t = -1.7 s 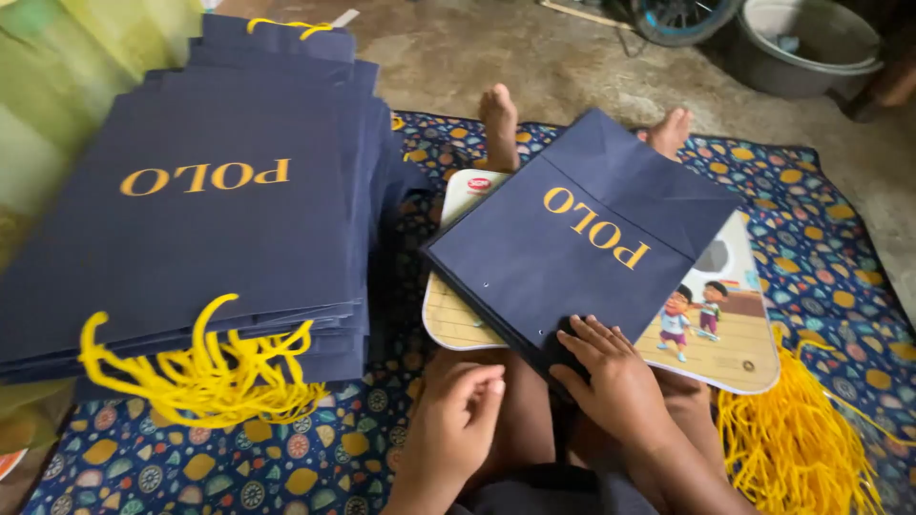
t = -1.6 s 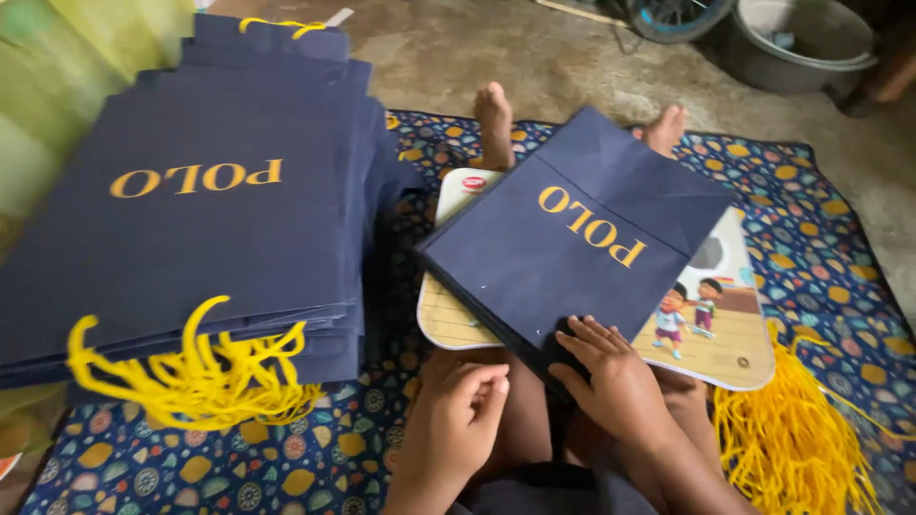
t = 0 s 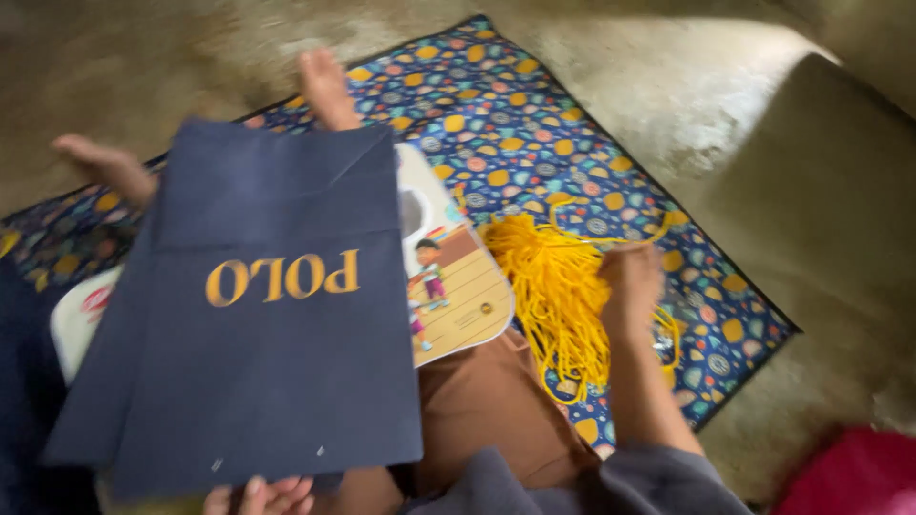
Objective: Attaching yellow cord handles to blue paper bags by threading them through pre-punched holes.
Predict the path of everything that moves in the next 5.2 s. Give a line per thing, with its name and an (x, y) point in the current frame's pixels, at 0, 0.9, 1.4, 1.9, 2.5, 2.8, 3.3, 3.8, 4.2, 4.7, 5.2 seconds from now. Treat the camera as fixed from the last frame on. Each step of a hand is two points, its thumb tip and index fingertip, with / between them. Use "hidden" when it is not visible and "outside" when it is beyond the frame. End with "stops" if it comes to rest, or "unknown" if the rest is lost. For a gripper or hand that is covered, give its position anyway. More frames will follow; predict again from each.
navy POLO paper bag: (275, 303) (258, 321) (258, 321) (258, 321) (258, 321) (258, 321) (264, 316) (276, 308) (272, 314) (278, 308) (276, 323)
yellow cord handle: hidden (239, 353) (255, 369) (267, 476) (304, 456) outside (185, 328) (193, 322) (187, 333) (194, 327) (214, 346)
yellow cord handle: hidden (369, 312) (408, 292) hidden hidden hidden hidden hidden hidden hidden hidden
left hand: (253, 479)/(238, 466) (191, 511)/(210, 498) (254, 403)/(220, 402) (158, 450)/(157, 450) outside/(217, 503) outside/(196, 486) (192, 511)/(194, 473) (227, 478)/(201, 455) (210, 493)/(186, 472) (209, 476)/(200, 462) (200, 491)/(196, 479)
right hand: (609, 261)/(601, 266) (277, 444)/(280, 436) (289, 357)/(296, 346) unknown

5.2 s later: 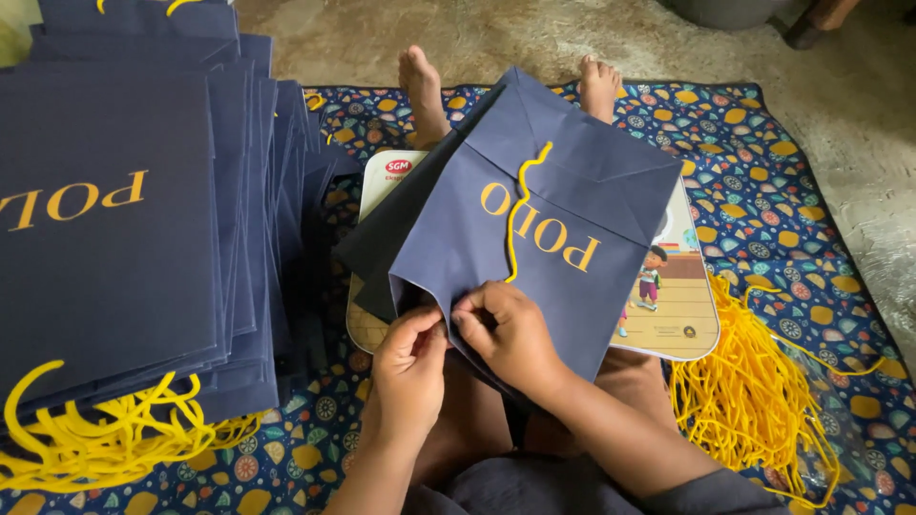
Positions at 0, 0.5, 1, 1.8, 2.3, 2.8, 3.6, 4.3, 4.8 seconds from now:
navy POLO paper bag: (532, 240) (535, 245) (533, 247) (524, 239) (524, 239) (516, 243) (518, 248) stops
yellow cord handle: (512, 229) (521, 238) (520, 247) (481, 313) (479, 313) (458, 295) (460, 294) (460, 293) (466, 307)
left hand: (442, 325)/(444, 315) (441, 328)/(439, 310) (441, 326)/(439, 308) (352, 370)/(330, 345) (476, 373)/(481, 379) (458, 362)/(454, 362) (465, 373)/(466, 363) (471, 371)/(467, 367) (478, 374)/(471, 368)
right hand: (461, 313)/(463, 317) (462, 316)/(460, 316) (451, 366)/(455, 315) (500, 287)/(479, 266) (551, 320)/(543, 321) (503, 349)/(494, 342) (486, 360)/(486, 355) (485, 359)/(482, 355) (487, 409)/(488, 355)

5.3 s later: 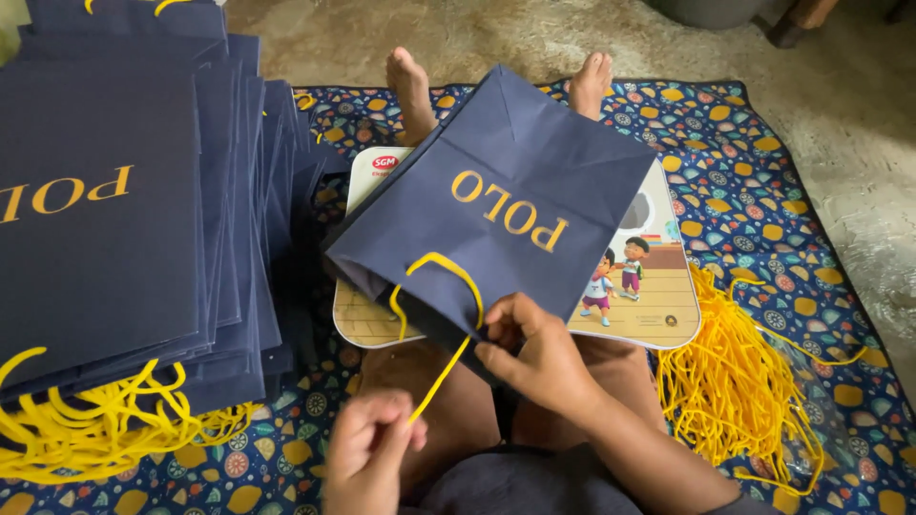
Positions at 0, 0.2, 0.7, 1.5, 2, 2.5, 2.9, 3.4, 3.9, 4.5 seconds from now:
yellow cord handle: (458, 272) (453, 279) (442, 300) (442, 297) (441, 296) (442, 296) (445, 292) (458, 283) (458, 284) (454, 299)
left hand: (407, 420)/(399, 417) (376, 448)/(357, 452) (448, 399)/(443, 386) (445, 396)/(446, 395) (444, 387)/(448, 383) (451, 380)/(450, 384) (445, 380)/(434, 388) (469, 386)/(453, 371) (459, 388)/(444, 412) (459, 415)/(432, 407)
right hand: (482, 349)/(491, 326) (488, 335)/(499, 319) (462, 404)/(454, 392) (467, 384)/(461, 386) (459, 380)/(451, 377) (464, 371)/(456, 379) (461, 381)/(458, 375) (469, 363)/(461, 368) (478, 354)/(469, 362) (480, 368)/(466, 370)

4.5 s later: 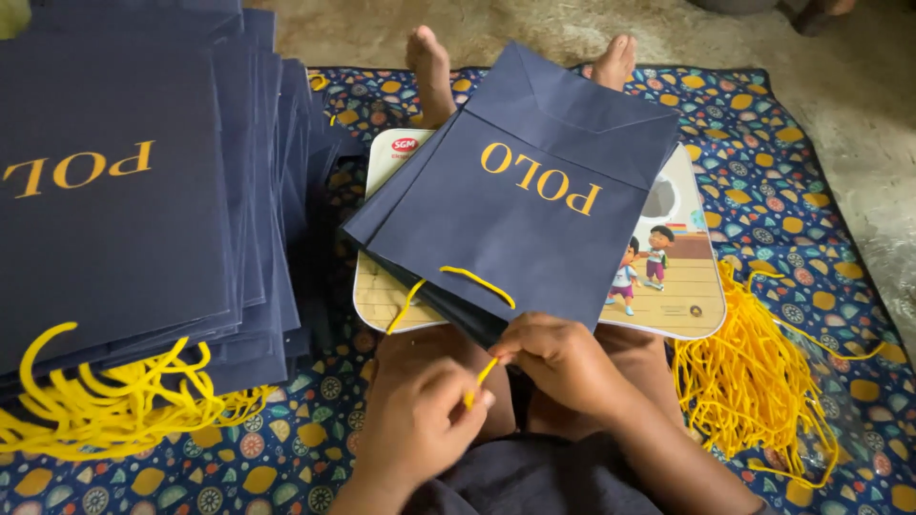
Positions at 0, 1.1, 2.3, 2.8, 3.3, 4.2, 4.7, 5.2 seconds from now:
navy POLO paper bag: (527, 193) (527, 193) (489, 184) (494, 182) (496, 183) (499, 186) stops
yellow cord handle: (479, 282) (476, 279) (425, 297) (427, 300) (434, 300) (422, 315) (429, 320) (429, 325)
left hand: (486, 400)/(458, 391) (436, 311)/(439, 316) (421, 302)/(419, 308) (425, 310)/(417, 304) (426, 302)/(427, 301) (436, 325)/(416, 298) (421, 329)/(425, 332) (448, 330)/(431, 316)
right hand: (504, 352)/(491, 354) (463, 339)/(455, 341) (431, 297)/(423, 292) (440, 293)/(430, 290) (445, 295)/(434, 300) (445, 301)/(436, 301) (461, 302)/(441, 302) (458, 316)/(434, 315)

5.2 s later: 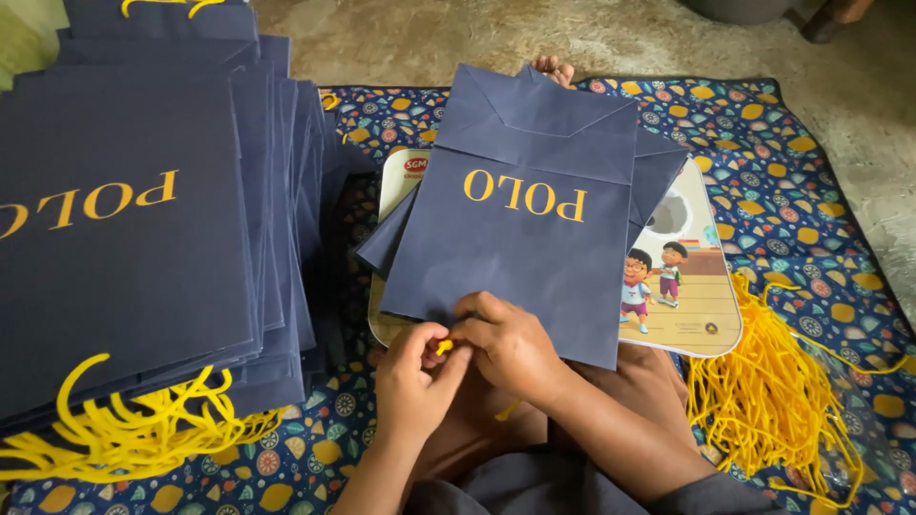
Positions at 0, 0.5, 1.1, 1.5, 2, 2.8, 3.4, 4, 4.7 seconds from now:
navy POLO paper bag: (515, 215) (518, 217) (545, 214) (544, 213) (541, 213) (542, 212) (540, 215) stops
yellow cord handle: (445, 346) (444, 352) (450, 333) (453, 348) (452, 349) (456, 346) (441, 355) (453, 356) (492, 326)
left hand: (465, 351)/(448, 337) (441, 356)/(444, 363) (471, 346)/(449, 322) (459, 346)/(458, 352) (466, 352)/(460, 343) (438, 342)/(443, 351) (462, 351)/(443, 362) (460, 364)/(451, 378) (512, 366)/(448, 275)
right hand: (473, 336)/(450, 336) (464, 331)/(456, 337) (469, 327)/(465, 329) (473, 325)/(468, 331) (472, 326)/(467, 331) (449, 355)/(452, 350) (466, 339)/(458, 340) (475, 336)/(459, 341) (514, 334)/(499, 314)

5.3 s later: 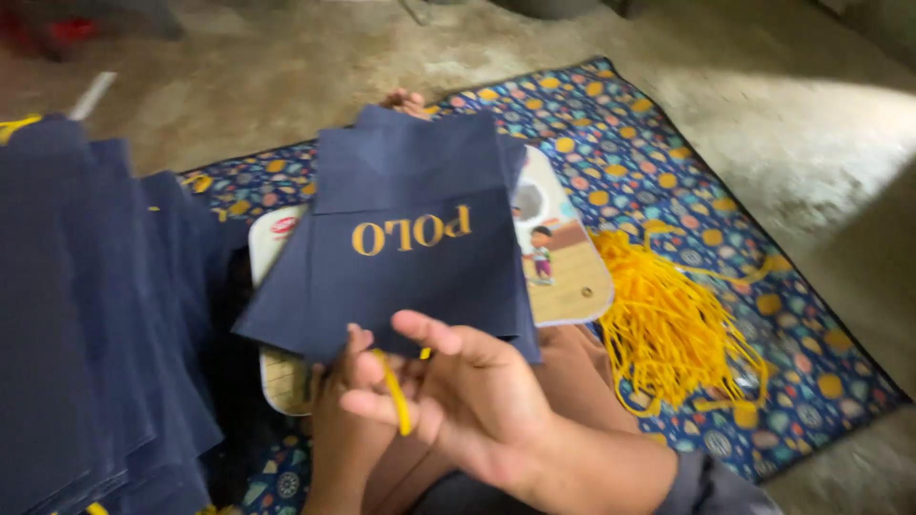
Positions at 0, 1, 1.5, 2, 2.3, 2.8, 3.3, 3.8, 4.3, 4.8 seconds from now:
yellow cord handle: (395, 391) hidden hidden hidden (343, 393) stops
yellow cord handle: hidden hidden (622, 305) (640, 295) (598, 357) (496, 364) (359, 101) (366, 246) stops
right hand: (436, 339)/(406, 324) (666, 275)/(667, 277) (620, 310)/(622, 299) (641, 274)/(638, 278) (571, 336)/(571, 334) (455, 383)/(433, 352) outside/(416, 2) (364, 334)/(363, 328) (357, 327)/(353, 325) (350, 330)/(354, 329)

